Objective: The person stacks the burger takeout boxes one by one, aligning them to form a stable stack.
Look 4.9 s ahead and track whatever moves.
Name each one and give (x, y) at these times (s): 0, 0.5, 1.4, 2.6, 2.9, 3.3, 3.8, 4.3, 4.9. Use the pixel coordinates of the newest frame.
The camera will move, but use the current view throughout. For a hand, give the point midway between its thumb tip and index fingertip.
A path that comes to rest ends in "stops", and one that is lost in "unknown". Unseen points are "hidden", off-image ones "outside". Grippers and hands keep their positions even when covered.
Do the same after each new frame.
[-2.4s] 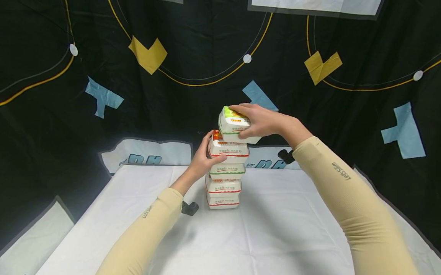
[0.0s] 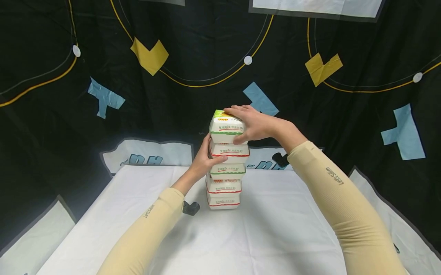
white burger box with green lid: (229, 127) (229, 127) (232, 129) (233, 126) (233, 127) (233, 126) (233, 125) (235, 125) (238, 124)

